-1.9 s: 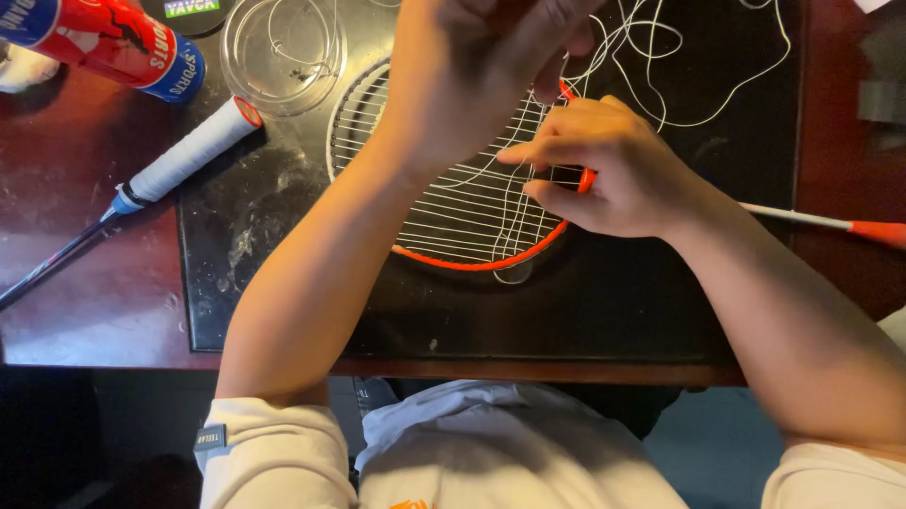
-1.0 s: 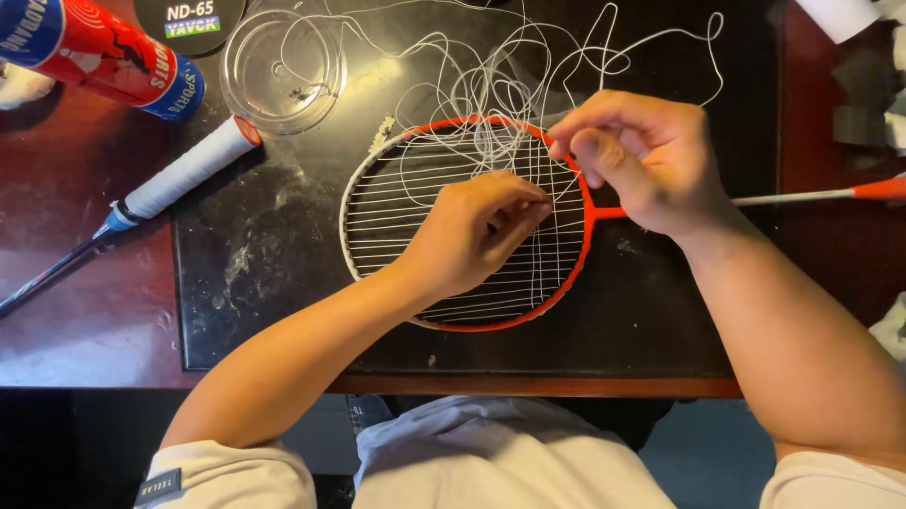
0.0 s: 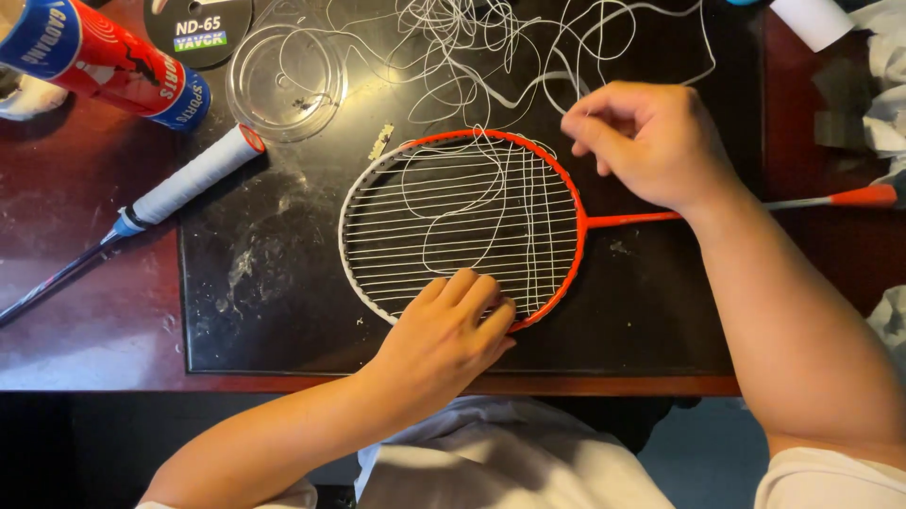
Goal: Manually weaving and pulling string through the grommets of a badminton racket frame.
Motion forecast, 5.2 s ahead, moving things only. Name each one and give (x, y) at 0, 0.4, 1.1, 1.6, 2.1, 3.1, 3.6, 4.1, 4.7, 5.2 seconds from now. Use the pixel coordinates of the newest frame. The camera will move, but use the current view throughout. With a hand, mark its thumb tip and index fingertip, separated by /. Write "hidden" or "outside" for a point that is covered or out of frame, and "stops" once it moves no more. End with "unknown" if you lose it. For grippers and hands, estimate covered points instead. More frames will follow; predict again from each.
orange and white badminton racket: (484, 229) (486, 243) (465, 229) (484, 124) (471, 129) (464, 141) (450, 214) (458, 223) (456, 138) (449, 113)
long white racket string: (467, 42) (466, 55) (469, 78) (469, 78) (437, 96) (437, 97) (456, 55) (456, 55) (476, 5) outside
left hand: (509, 350)/(500, 322) (535, 363)/(530, 326) (550, 327)/(550, 277) (505, 341)/(491, 347) (499, 282)/(508, 283) (497, 290)/(494, 297) (464, 362)/(463, 384) (514, 294)/(522, 266) (493, 243)/(502, 196) (480, 233)/(489, 194)
right hand: (572, 125)/(571, 125) (584, 119)/(607, 99) (613, 224)/(587, 169) (635, 196)/(652, 175) (606, 184)/(615, 171) (585, 183)/(589, 183) (592, 213)/(620, 238) (591, 190)/(593, 168) (531, 239)/(527, 226) (512, 291)/(532, 271)

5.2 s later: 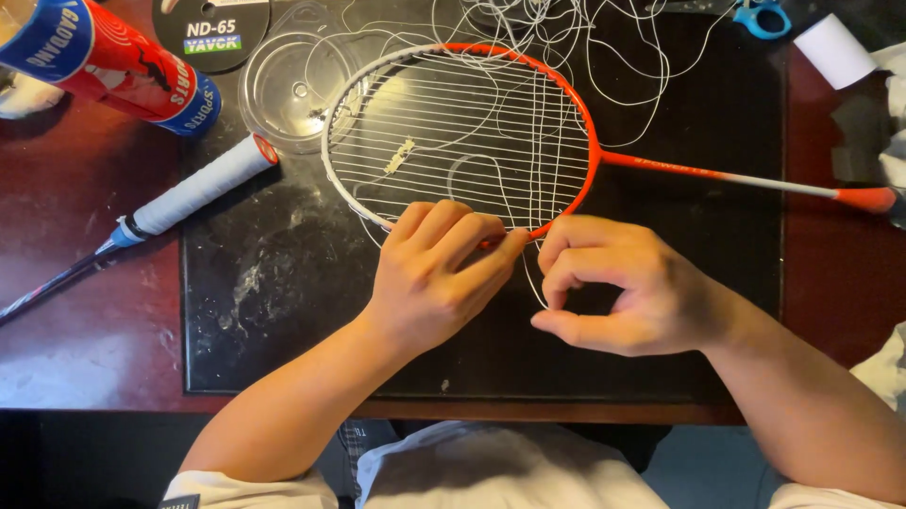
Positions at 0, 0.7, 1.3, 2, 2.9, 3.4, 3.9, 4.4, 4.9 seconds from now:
long white racket string: (538, 35) (523, 58) (522, 62) (531, 70) (540, 73) stops
left hand: (509, 265)/(525, 229) (518, 255)/(516, 255) (521, 259)/(502, 268) (515, 273)/(516, 251) (516, 279)/(524, 256) (522, 271)/(508, 271) (521, 268)/(524, 256) stops
right hand: (545, 328)/(568, 309) (517, 301)/(523, 273) (553, 390)/(565, 383) (539, 288)/(546, 295) (538, 304)/(543, 293) (542, 300)/(546, 280) (568, 374)/(599, 363) (544, 296)/(562, 291) (614, 372)/(612, 365)

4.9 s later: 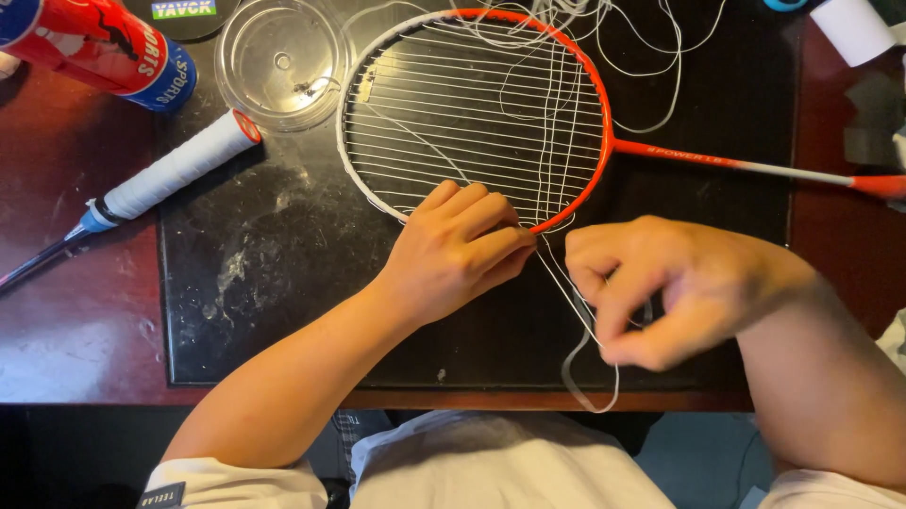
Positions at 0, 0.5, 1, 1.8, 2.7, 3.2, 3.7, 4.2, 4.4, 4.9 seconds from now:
long white racket string: (559, 28) (568, 29) (566, 34) (568, 28) (644, 52) (641, 55) (642, 74) (642, 79) (639, 76) (635, 82)
right hand: (621, 361)/(618, 354) (531, 292)/(540, 252) (541, 249)/(549, 235) (546, 281)/(539, 242) (619, 315)/(587, 301) (545, 269)/(551, 252) (596, 425)/(605, 397) (544, 266)/(553, 244) (561, 414)/(578, 404) (543, 306)/(563, 255)

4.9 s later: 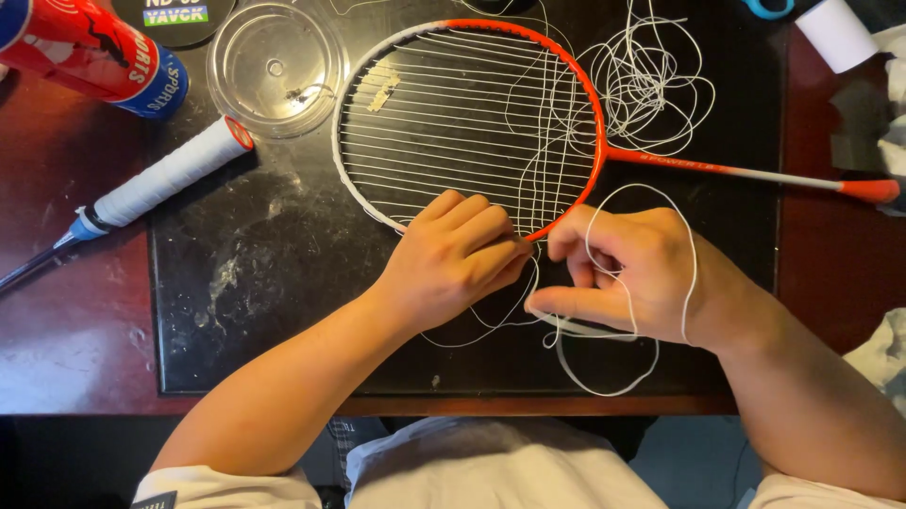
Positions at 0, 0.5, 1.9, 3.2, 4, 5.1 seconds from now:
long white racket string: (634, 88) (628, 93) (615, 111) (608, 120) (560, 140) (547, 139)
left hand: (520, 263)/(510, 251) (520, 272)/(512, 252) (523, 271)/(519, 245) (530, 258)/(506, 263) (532, 265)/(505, 270) (528, 277)/(510, 273)
right hand: (540, 311)/(561, 259) (538, 322)/(534, 307) (533, 263)/(547, 246) (759, 290)/(712, 268) (590, 454)/(597, 445) (571, 164)/(570, 160)

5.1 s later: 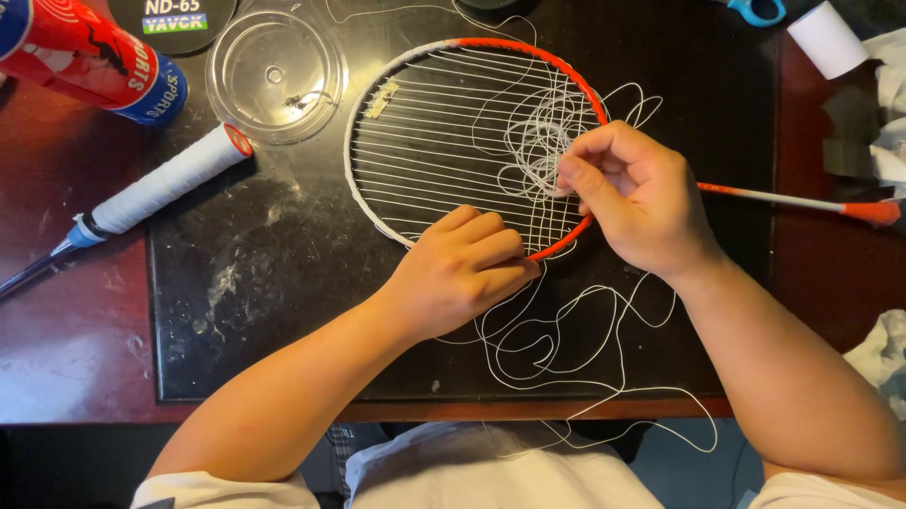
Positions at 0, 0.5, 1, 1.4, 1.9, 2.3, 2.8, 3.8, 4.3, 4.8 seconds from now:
orange and white badminton racket: (498, 153) (496, 152) (496, 119) (523, 114) (532, 146) (552, 142) (525, 240) (520, 300) (507, 303) (502, 317)
long white racket string: (545, 144) (546, 150) (585, 154) (656, 238) (560, 297) (428, 313) (288, 311) (303, 278) (296, 279) (299, 287)
left hand: (528, 282)/(511, 278) (537, 282)/(526, 266) (627, 282)/(590, 306) (621, 245)/(638, 203) (499, 362)/(487, 360) (349, 372)/(335, 329) (155, 285)/(24, 255) (524, 206)/(517, 172) (512, 178)/(478, 176) (501, 172)/(493, 179)
right hand: (570, 169)/(569, 165) (582, 184)/(583, 143) (659, 166)/(668, 143) (690, 211)/(694, 186) (684, 213)/(688, 202) (702, 202)/(700, 208) (657, 255)/(657, 248) (608, 179)/(596, 174) (793, 273)/(761, 106) (488, 266)/(503, 200)

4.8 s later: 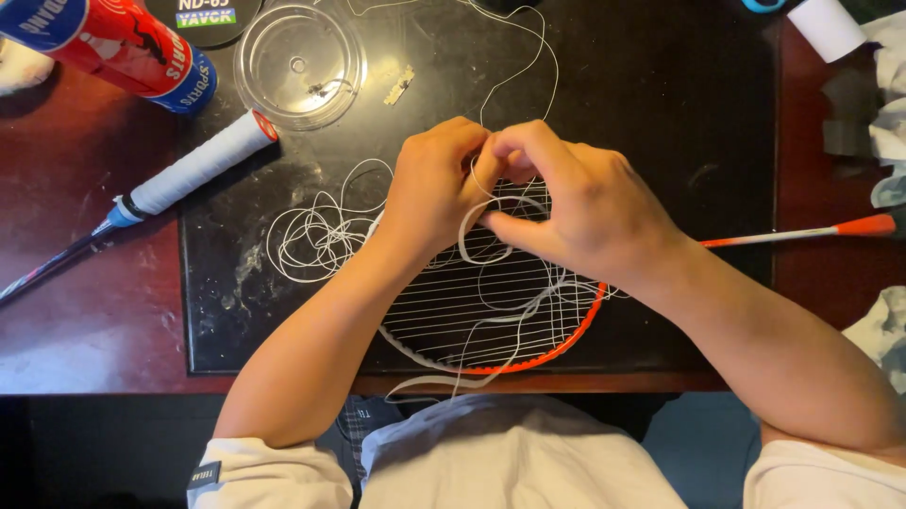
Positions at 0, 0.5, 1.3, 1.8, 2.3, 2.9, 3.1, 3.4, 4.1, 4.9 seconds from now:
long white racket string: (323, 240) (331, 236) (345, 232) (351, 232) (348, 243) (449, 272) (471, 266) (492, 229) (489, 285) (504, 301)
left hand: (500, 144)/(494, 152) (523, 183)/(523, 158) (507, 163)/(503, 149) (507, 158)/(501, 146) (510, 150)/(502, 134) (521, 197)/(510, 184) (510, 209)/(502, 189) (511, 280)/(492, 246) (481, 353)/(449, 371) outside/(361, 501)
right hand: (487, 219)/(499, 159) (643, 26)/(645, 36) (828, 106)/(834, 50) (714, 292)/(715, 278) (514, 213)/(511, 192) (549, 151)/(548, 155) (563, 138)/(560, 142) (572, 131)/(567, 140) (573, 130)/(572, 136) (587, 106)/(583, 119)

